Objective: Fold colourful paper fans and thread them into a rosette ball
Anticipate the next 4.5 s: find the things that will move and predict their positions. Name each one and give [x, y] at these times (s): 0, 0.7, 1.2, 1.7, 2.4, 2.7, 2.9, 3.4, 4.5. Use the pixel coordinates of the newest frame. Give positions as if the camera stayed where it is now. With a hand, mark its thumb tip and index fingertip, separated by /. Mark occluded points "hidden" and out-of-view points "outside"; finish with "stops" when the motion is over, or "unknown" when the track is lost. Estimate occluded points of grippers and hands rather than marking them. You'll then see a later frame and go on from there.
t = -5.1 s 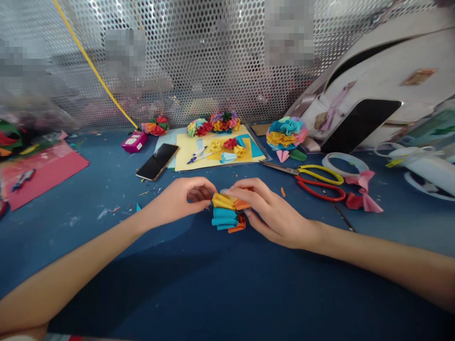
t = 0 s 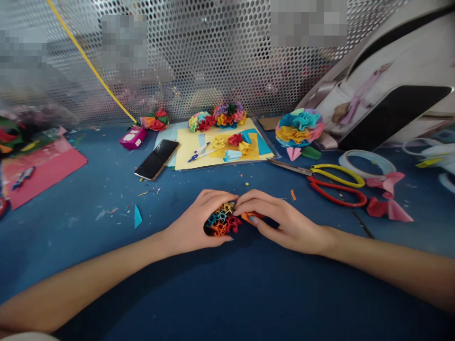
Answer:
multicoloured paper rosette cluster: [222, 220] [221, 217] [211, 190] [211, 186] [204, 177] [204, 187] [200, 187] [200, 179] [199, 190]
orange folded paper fan: [249, 217] [255, 209] [256, 197] [254, 199] stops
left hand: [232, 238]/[239, 196] [231, 229]/[233, 202] [193, 165]/[217, 172] [212, 191]/[208, 176] [185, 162]/[194, 159] [186, 165]/[194, 165] [182, 163]/[192, 167] [185, 166]/[195, 163] [186, 165]/[196, 174]
right hand: [254, 215]/[236, 219] [257, 207]/[242, 205] [258, 191]/[246, 190] [256, 192]/[243, 193] [255, 195]/[243, 197] stops

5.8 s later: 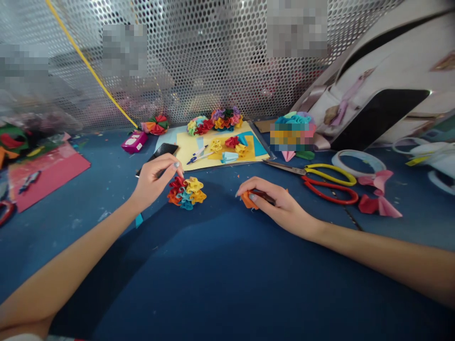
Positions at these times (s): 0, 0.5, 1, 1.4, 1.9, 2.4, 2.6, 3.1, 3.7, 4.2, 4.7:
multicoloured paper rosette cluster: [186, 192] [180, 196] [180, 181] [189, 142] [193, 144] [187, 144] stops
orange folded paper fan: [249, 200] [249, 200] [249, 200] [250, 200] [248, 204] [251, 204] [248, 208] [256, 198] [250, 186] [248, 191] [248, 193]
light blue folded paper fan: [230, 157] [230, 157] [230, 157] [230, 157] [230, 157] [230, 157] [229, 160] [236, 175] [236, 174] [239, 182] [236, 185]
left hand: [178, 163]/[181, 179] [185, 174]/[195, 174] [186, 185]/[196, 161] [194, 140]/[190, 136] [198, 141]/[204, 136] [235, 164]/[237, 159] [234, 168]/[238, 161] [243, 181]/[239, 171] [234, 176]/[231, 170] [232, 182]/[234, 181] [228, 182]/[232, 179]
right hand: [250, 194]/[239, 197] [250, 194]/[239, 197] [250, 196]/[239, 192] [248, 204]/[243, 187] [249, 207]/[243, 201] [249, 210]/[243, 198] [248, 211]/[243, 203] [253, 194]/[250, 183] [250, 191]/[252, 182] [249, 195]/[247, 188] [257, 194]/[250, 191]

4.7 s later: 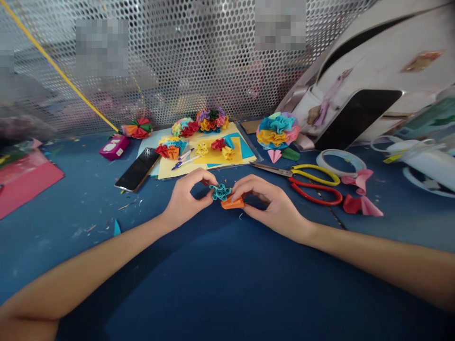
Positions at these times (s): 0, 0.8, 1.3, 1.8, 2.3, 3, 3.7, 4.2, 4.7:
orange folded paper fan: [232, 203] [235, 204] [232, 203] [230, 202] [228, 201] [228, 212] [228, 219] [222, 221] [225, 225]
light blue folded paper fan: [221, 192] [223, 195] [226, 195] [222, 197] [219, 206] [230, 201] [230, 207] [230, 212] [233, 217]
left hand: [212, 190]/[216, 188] [217, 194]/[224, 191] [221, 198]/[226, 198] [219, 198]/[224, 197] [219, 198]/[223, 199] [225, 206]/[226, 204] [219, 214]/[222, 215] [207, 218]/[216, 219] [213, 220]/[218, 220]
right hand: [243, 203]/[234, 200] [245, 204]/[239, 201] [242, 203]/[236, 200] [242, 201]/[236, 198] [238, 203]/[230, 197] [235, 204]/[232, 198] [236, 205]/[228, 206] [231, 204]/[227, 204] [229, 207]/[228, 210]

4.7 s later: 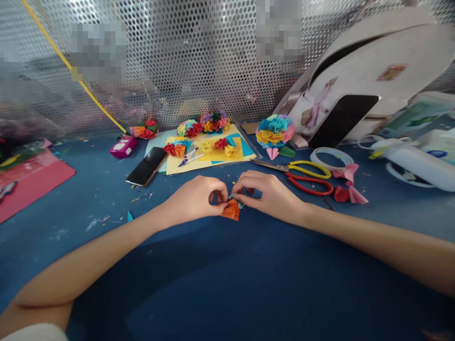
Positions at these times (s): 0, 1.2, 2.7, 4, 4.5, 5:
light blue folded paper fan: [238, 203] [232, 198] [233, 205] [235, 198] [236, 194] [235, 190]
left hand: [221, 206]/[225, 206] [225, 204]/[228, 202] [225, 202]/[238, 205] [231, 200]/[236, 198] [230, 199]/[237, 194] [231, 196]/[235, 182]
right hand: [235, 194]/[233, 197] [233, 201]/[235, 196] [235, 203]/[245, 205] [239, 198]/[244, 202] [239, 195]/[246, 198] [240, 190]/[240, 189]

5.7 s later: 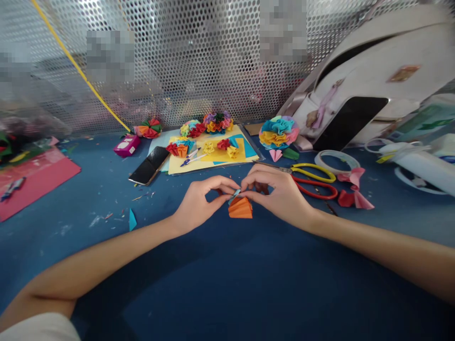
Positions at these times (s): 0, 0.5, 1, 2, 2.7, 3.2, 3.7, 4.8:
light blue folded paper fan: [236, 194] [236, 195] [237, 194] hidden [235, 203] [238, 204] [247, 211] [248, 213]
left hand: [231, 196]/[239, 190] [229, 198]/[236, 192] [231, 197]/[236, 194] [232, 203]/[235, 190] [236, 206]/[230, 207] [238, 207]/[233, 208] [236, 206]/[234, 208] [233, 205]/[236, 210]
right hand: [239, 190]/[242, 193] [240, 190]/[243, 193] [241, 190]/[242, 194] [238, 197]/[243, 202] [239, 203]/[240, 204] [239, 199]/[239, 200] stops

